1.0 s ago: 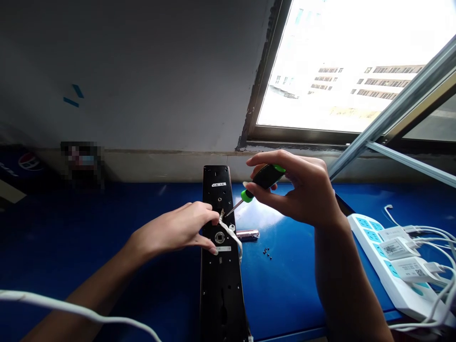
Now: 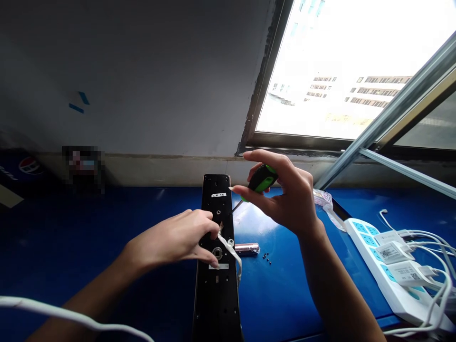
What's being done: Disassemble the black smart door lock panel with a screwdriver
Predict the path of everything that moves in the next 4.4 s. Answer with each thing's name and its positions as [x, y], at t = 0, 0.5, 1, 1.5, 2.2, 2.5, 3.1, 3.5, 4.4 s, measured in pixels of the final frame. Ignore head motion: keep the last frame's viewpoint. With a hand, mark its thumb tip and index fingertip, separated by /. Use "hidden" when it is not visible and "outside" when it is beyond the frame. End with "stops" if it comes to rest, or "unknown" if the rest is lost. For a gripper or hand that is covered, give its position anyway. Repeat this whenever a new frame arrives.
left hand: [223, 263]/[209, 246] [235, 234]/[231, 196] stops
right hand: [237, 192]/[245, 160] [238, 196]/[244, 168] [250, 192]/[243, 162] [251, 194]/[245, 169] [252, 190]/[245, 163] [252, 191]/[246, 164] [250, 190]/[246, 172] [252, 192]/[245, 167] [253, 192]/[248, 175]

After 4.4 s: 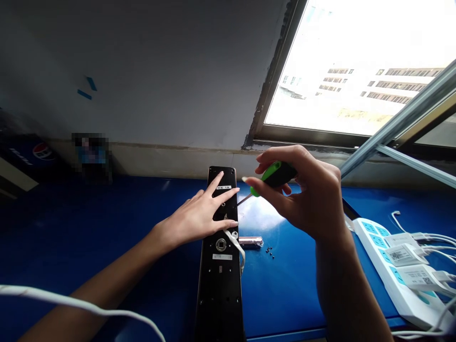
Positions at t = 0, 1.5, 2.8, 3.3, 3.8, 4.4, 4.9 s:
green and black screwdriver: [268, 180] [268, 177] [265, 178] [277, 168] [301, 164] [303, 203] [322, 206]
small black screw: hidden hidden hidden [230, 208] [239, 205] [262, 231] [277, 237]
left hand: [239, 225]/[238, 188] [236, 225]/[235, 189] [232, 219]/[234, 194] [234, 219]/[234, 195] [236, 207]/[237, 209] [261, 236]/[257, 241] [269, 232]/[264, 239]
right hand: [261, 183]/[258, 164] [260, 184]/[259, 162] [254, 185]/[256, 153] [270, 181]/[275, 147] [287, 176]/[304, 141] [299, 209]/[283, 185] [320, 212]/[300, 189]

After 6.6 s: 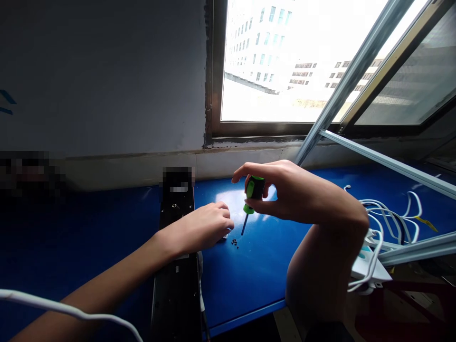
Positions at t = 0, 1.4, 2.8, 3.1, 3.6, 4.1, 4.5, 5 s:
green and black screwdriver: [252, 198] [208, 196] [216, 234] stops
black perforated lock back plate: [177, 267] [177, 267] [177, 267] [179, 239] [162, 237] [193, 234] [227, 237] [264, 232]
white wrapped connector cable: [200, 258] [200, 258] [200, 258] [200, 258] [200, 216] [178, 198] [191, 199] [211, 198]
left hand: [229, 231]/[228, 238] [210, 221]/[205, 228] [177, 226]/[177, 219] [168, 216]/[166, 214] [172, 185]/[181, 189] [169, 182]/[151, 196] [181, 180]/[168, 192] [219, 186]/[209, 194]
right hand: [252, 203]/[232, 185] [207, 198]/[205, 196] [196, 195]/[184, 188] [175, 192]/[176, 193] [174, 169]/[169, 170] [205, 169]/[198, 164] [222, 174]/[218, 172] [253, 174]/[249, 172]

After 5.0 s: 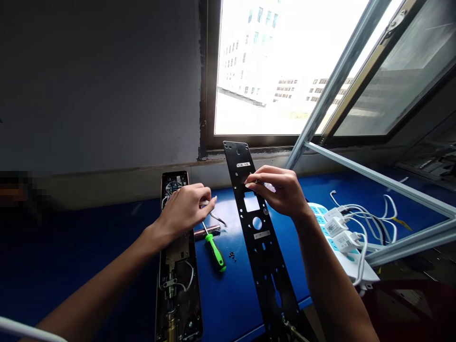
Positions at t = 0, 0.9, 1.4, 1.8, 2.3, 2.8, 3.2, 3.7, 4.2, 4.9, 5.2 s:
black perforated lock back plate: [263, 243] [254, 248] [249, 231] [250, 232] [244, 239] stops
white wrapped connector cable: [209, 211] [213, 254] [207, 251] [207, 251] [207, 251] [207, 251] [198, 230] [186, 231] [172, 228] [193, 224] [220, 215]
left hand: [217, 199]/[207, 208] [226, 238]/[218, 241] [225, 230]/[228, 226] [230, 233]/[233, 228] [209, 238]/[204, 246] [188, 231]/[183, 230] [172, 201]/[167, 183] [179, 204]/[171, 184] [173, 198]/[165, 176] [186, 191]/[192, 184] [207, 188]/[211, 178]
right hand: [249, 188]/[246, 185] [235, 211]/[232, 205] [232, 201]/[230, 195] [232, 198]/[232, 192] [212, 208]/[223, 217] [183, 214]/[179, 205] [184, 194]/[180, 194] [186, 189]/[183, 198] [181, 189]/[182, 197] [207, 189]/[207, 183] [209, 211]/[211, 198]

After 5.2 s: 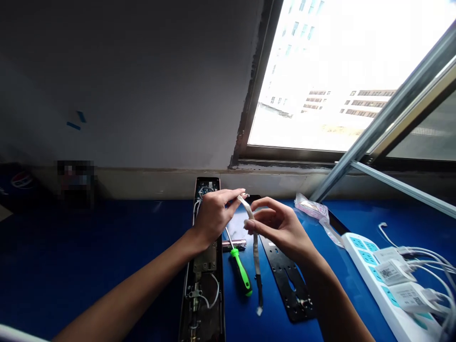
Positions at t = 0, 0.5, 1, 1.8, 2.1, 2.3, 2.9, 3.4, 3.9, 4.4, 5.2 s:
white wrapped connector cable: [254, 231] [259, 231] [261, 237] [254, 219] stops
square brass cover plate: [205, 258] [205, 258] [205, 258] [205, 258] [204, 257] [205, 257] [258, 249] [258, 256] stops
left hand: [243, 199]/[248, 190] [252, 233]/[252, 237] [251, 241]/[247, 246] [208, 236]/[212, 238] [201, 230]/[203, 237] [202, 226]/[206, 232] [243, 250]/[245, 250] [248, 256]/[242, 259] [248, 257]/[242, 259] [233, 243]/[238, 241] [210, 226]/[213, 234]
right hand: [247, 226]/[248, 211] [257, 237]/[259, 235] [254, 238]/[257, 235] [222, 254]/[219, 239] [206, 252]/[203, 242] [205, 251]/[204, 245] [260, 242]/[255, 241] [257, 248]/[255, 248] [258, 244]/[254, 245] [254, 241]/[249, 236] [212, 248]/[208, 244]

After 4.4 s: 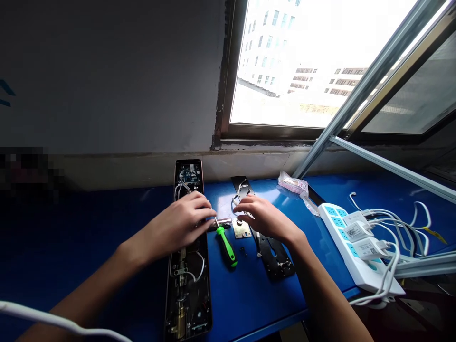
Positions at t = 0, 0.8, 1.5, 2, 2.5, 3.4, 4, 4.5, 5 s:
small metal spindle ring: hidden [188, 227] [242, 226] [241, 227] [241, 226] [240, 225] [238, 224] [239, 225] hidden
left hand: [214, 223]/[219, 221] [190, 209]/[194, 217] [225, 232]/[231, 232] [225, 232]/[231, 232] [227, 233]/[230, 232] [227, 234]/[227, 235] [226, 234]/[226, 235] [226, 235]/[227, 236] [197, 217]/[205, 214]
right hand: [237, 219]/[232, 216] [193, 230]/[189, 226] [245, 229]/[240, 229] [239, 220]/[240, 218] unknown

